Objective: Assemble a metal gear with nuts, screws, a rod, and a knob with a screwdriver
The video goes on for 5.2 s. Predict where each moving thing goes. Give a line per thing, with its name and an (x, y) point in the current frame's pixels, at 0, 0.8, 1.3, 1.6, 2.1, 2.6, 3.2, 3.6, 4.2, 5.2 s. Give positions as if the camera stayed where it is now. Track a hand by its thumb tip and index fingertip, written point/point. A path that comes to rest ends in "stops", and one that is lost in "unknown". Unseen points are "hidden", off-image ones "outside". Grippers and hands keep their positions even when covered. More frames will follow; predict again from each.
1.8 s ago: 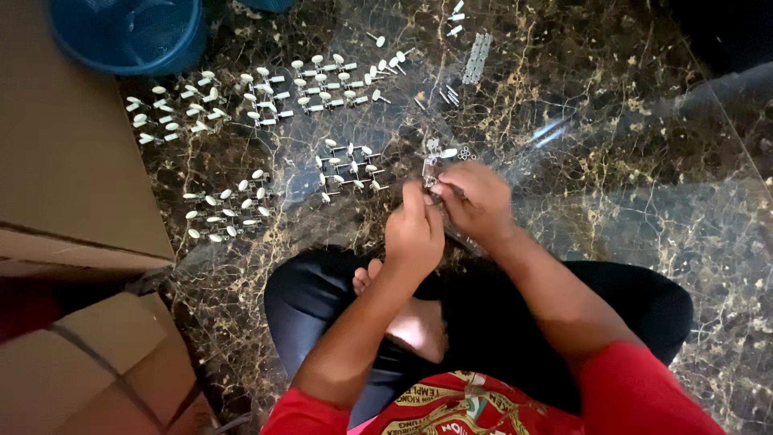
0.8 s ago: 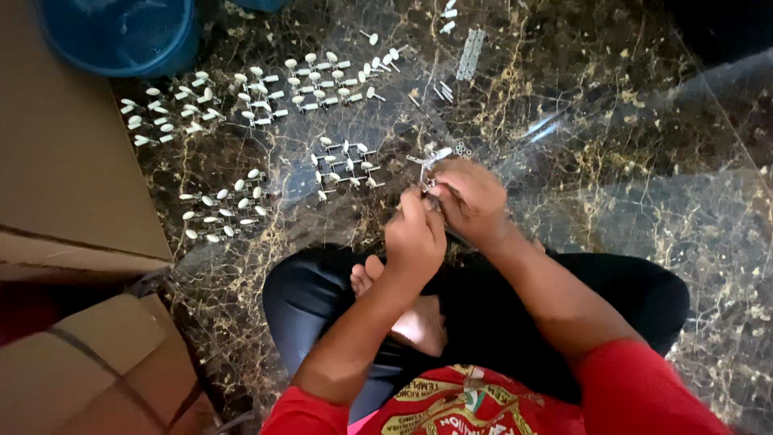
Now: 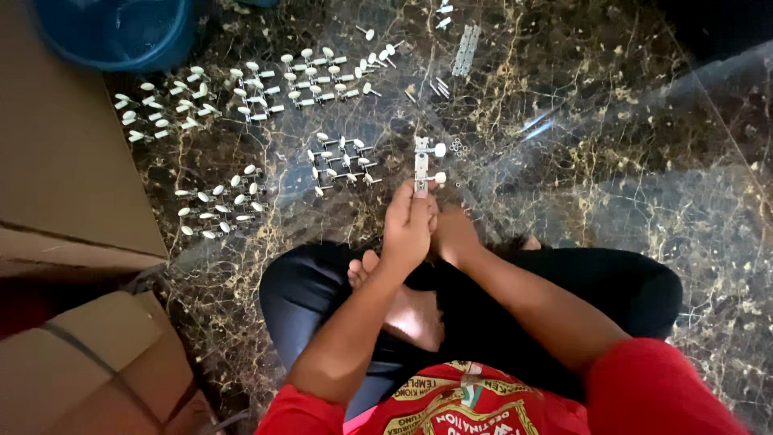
metal tuner plate with white knob: (420, 166) (417, 161) (419, 162) (422, 166) (429, 173) (423, 172) (422, 178) (438, 186) (339, 154) (320, 152)
black-handled screwdriver: hidden (419, 200) (420, 206) (419, 208) (424, 207) (417, 210) (415, 214) (468, 221) (554, 231) (508, 203)
white knob with metal shaft: (437, 178) hidden hidden hidden hidden hidden hidden (393, 115) stops
left hand: (419, 193)/(436, 189) (421, 196)/(418, 191) (424, 198)/(420, 199) (426, 203)/(419, 203) (430, 210)/(422, 213) (427, 205)/(422, 209) (426, 210)/(419, 215) (434, 228)/(448, 230) (354, 177)/(365, 180) (335, 175)/(348, 178)
right hand: (427, 230)/(436, 234) (432, 203)/(422, 160) (434, 207)/(426, 159) (432, 206)/(427, 161) (439, 208)/(437, 164) (434, 210)/(428, 161) (434, 213)/(424, 162) (642, 170)/(606, 112) (542, 255)/(523, 267) (502, 210)/(518, 212)

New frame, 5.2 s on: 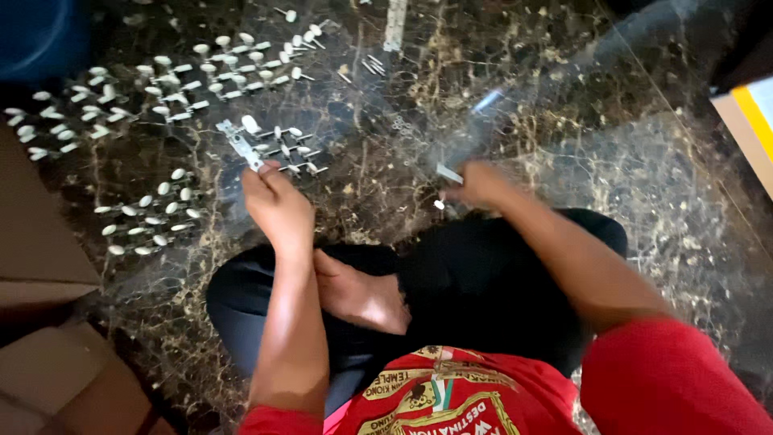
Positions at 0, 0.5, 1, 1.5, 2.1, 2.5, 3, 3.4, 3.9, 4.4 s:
metal tuner plate with white knob: (242, 145) (225, 138) (229, 144) (241, 136) (256, 128) (279, 129) (302, 133) (303, 133) (311, 131) (267, 140)
black-handled screwdriver: (451, 175) (436, 183) (309, 77) (298, 113) stops
white knob with metal shaft: (297, 41) (297, 41) (297, 41) (305, 63) (317, 97) (327, 126) (311, 157) (314, 159) (318, 158) (293, 153)
left hand: (262, 168)/(279, 170) (250, 162)/(269, 159) (249, 165)/(269, 161) (264, 164)/(273, 155) (270, 156)/(288, 155) (287, 157)/(308, 156) (301, 168)/(322, 174) (302, 165)/(324, 178) (311, 164)/(330, 179) (281, 166)/(305, 182)
right hand: (448, 183)/(463, 183) (440, 202)/(442, 196) (316, 88)/(317, 77) (296, 45)/(295, 45) (282, 34)/(287, 38) (317, 122)/(323, 104) (314, 159)/(315, 152) (313, 155)/(315, 149) (316, 151)/(321, 147) (410, 114)/(399, 151)

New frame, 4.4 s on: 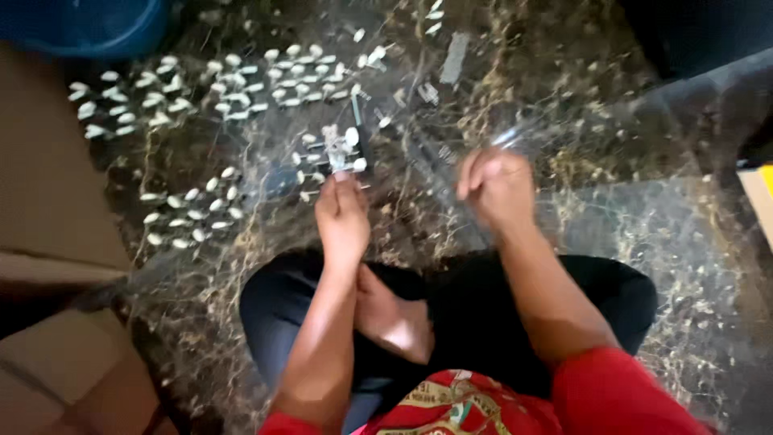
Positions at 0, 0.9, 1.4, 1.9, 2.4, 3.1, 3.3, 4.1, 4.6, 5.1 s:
metal tuner plate with white knob: (335, 149) (314, 138) (328, 135) (354, 136) (374, 146) (385, 155) (385, 157) (344, 140) (352, 143) (334, 136)
black-handled screwdriver: (360, 128) (360, 128) (357, 108) (425, 112) (389, 180) (392, 182) (392, 179) (395, 232) (410, 250) (410, 250)
white knob with metal shaft: (358, 166) (338, 150) (350, 148) (372, 152) hidden hidden hidden (365, 154) (372, 153) (354, 145)
left hand: (343, 176)/(364, 195) (321, 164)/(344, 180) (337, 163)/(356, 182) (353, 167)/(373, 179) (372, 179)/(386, 191) (390, 187)/(390, 196) (391, 187)/(393, 198) (347, 170)/(366, 175) (358, 171)/(372, 173) (342, 167)/(357, 168)
right hand: (489, 149)/(467, 181) (442, 114)/(443, 119) (356, 120)/(370, 119) (417, 129)/(426, 107) (400, 189)/(392, 135) (404, 190)/(393, 138) (408, 189)/(394, 141) (403, 244)/(406, 238) (408, 243)/(417, 238) (465, 142)/(463, 139)

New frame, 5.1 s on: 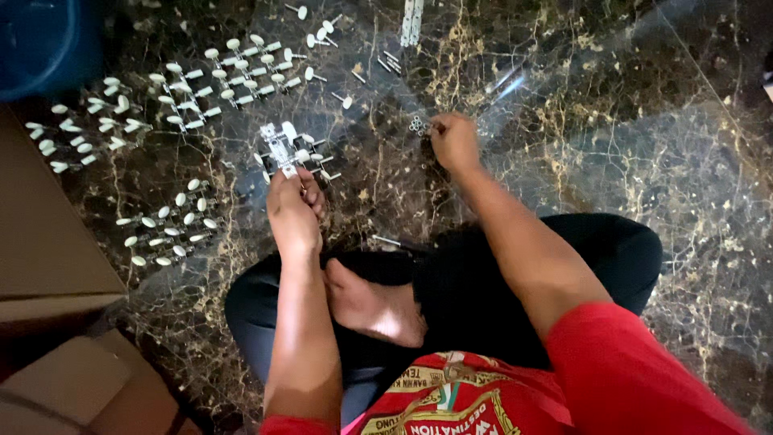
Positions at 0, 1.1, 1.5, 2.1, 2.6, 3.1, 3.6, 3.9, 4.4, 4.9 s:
metal tuner plate with white knob: (278, 150) (331, 153) (338, 155) (296, 150) (305, 147) (320, 149) (354, 154) (361, 156) (356, 155) (366, 160)
white knob with metal shaft: (300, 156) (352, 158) (357, 160) (318, 152) (327, 158) (342, 153) (374, 169) (375, 169) (376, 170) (386, 174)
small metal nut: (432, 126) (354, 172) (369, 169) hidden hidden hidden hidden hidden hidden hidden
short metal rod: hidden hidden hidden hidden (387, 63) (365, 126) (363, 189) (356, 191) (391, 177) hidden
left hand: (294, 179)/(309, 178) (345, 186)/(359, 183) (347, 190)/(360, 181) (319, 183)/(329, 170) (313, 172)/(332, 174) (331, 179)/(343, 180) (352, 189)/(358, 183) (360, 191)/(362, 184) (357, 188)/(365, 185) (365, 190)/(366, 174)
right hand: (434, 123)/(432, 121) (358, 177)/(356, 169) (371, 170)/(373, 166) (385, 174)/(386, 172) (364, 76)/(366, 74) (367, 133)/(372, 132) (369, 197)/(368, 191) (369, 190)/(363, 193) (399, 182)/(400, 174) (384, 178)/(384, 173)

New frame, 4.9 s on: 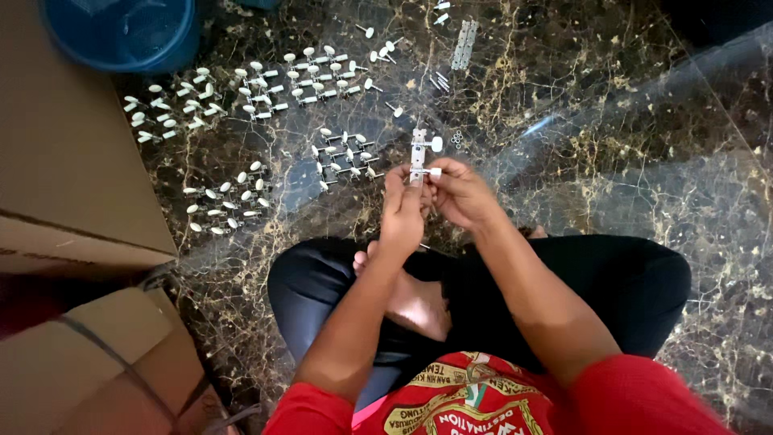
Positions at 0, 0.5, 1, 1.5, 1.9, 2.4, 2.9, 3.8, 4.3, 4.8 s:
metal tuner plate with white knob: (418, 157) (410, 155) (398, 155) (410, 153) (402, 149) (372, 144) (378, 144) (375, 145) (380, 146) (381, 147)
white knob with metal shaft: (434, 172) (427, 170) (416, 163) (425, 167) (418, 164) (389, 156) (395, 156) stops
left hand: (413, 183)/(415, 169) (409, 182)/(418, 168) (405, 178)/(420, 175) (407, 178)/(413, 164) (397, 174)/(407, 160) (372, 170)/(384, 157) (379, 175)/(379, 157) (377, 175)/(380, 156) (380, 176)/(382, 154) (385, 175)/(403, 180)
right hand: (431, 176)/(431, 171) (419, 172)/(421, 164) (414, 171)/(412, 164) (413, 171)/(414, 161) (421, 164)/(423, 156) (423, 180)/(421, 178) (423, 174)/(422, 170) (426, 172)/(424, 163) (422, 174)/(421, 173) (427, 181)/(429, 185)

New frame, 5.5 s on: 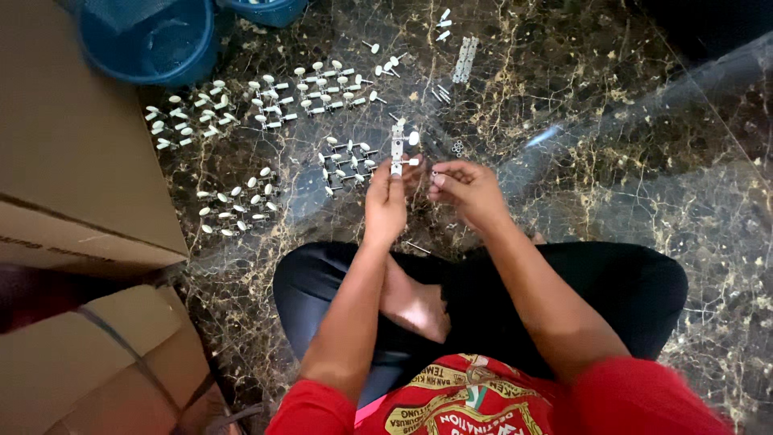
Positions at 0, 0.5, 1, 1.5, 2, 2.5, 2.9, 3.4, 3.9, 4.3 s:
metal tuner plate with white knob: (397, 147) (406, 146) (414, 150) (424, 153) (425, 154) (422, 160) (387, 152) (389, 152) (396, 149) (405, 144)
white knob with metal shaft: (412, 162) (419, 163) (428, 168) (437, 174) (439, 175) (435, 174) (402, 161) (405, 161) hidden hidden
small metal gear: (435, 176) (403, 173) (411, 172) (421, 172) (421, 175) (420, 177) (388, 170) (390, 169) hidden hidden
left hand: (391, 176)/(397, 161) (397, 180)/(401, 161) (408, 184)/(415, 166) (415, 187)/(417, 164) (421, 182)/(418, 160) (421, 187)/(420, 168) (397, 181)/(400, 161) (396, 176)/(399, 158) (394, 185)/(395, 166) (402, 183)/(405, 161)
right hand: (435, 179)/(435, 169) (410, 176)/(405, 170) (415, 172)/(432, 146) (422, 177)/(437, 144) (421, 181)/(428, 171) (447, 165)/(437, 156) (443, 170)/(443, 174) (426, 171)/(429, 171) (398, 178)/(402, 174) (400, 177)/(405, 175)

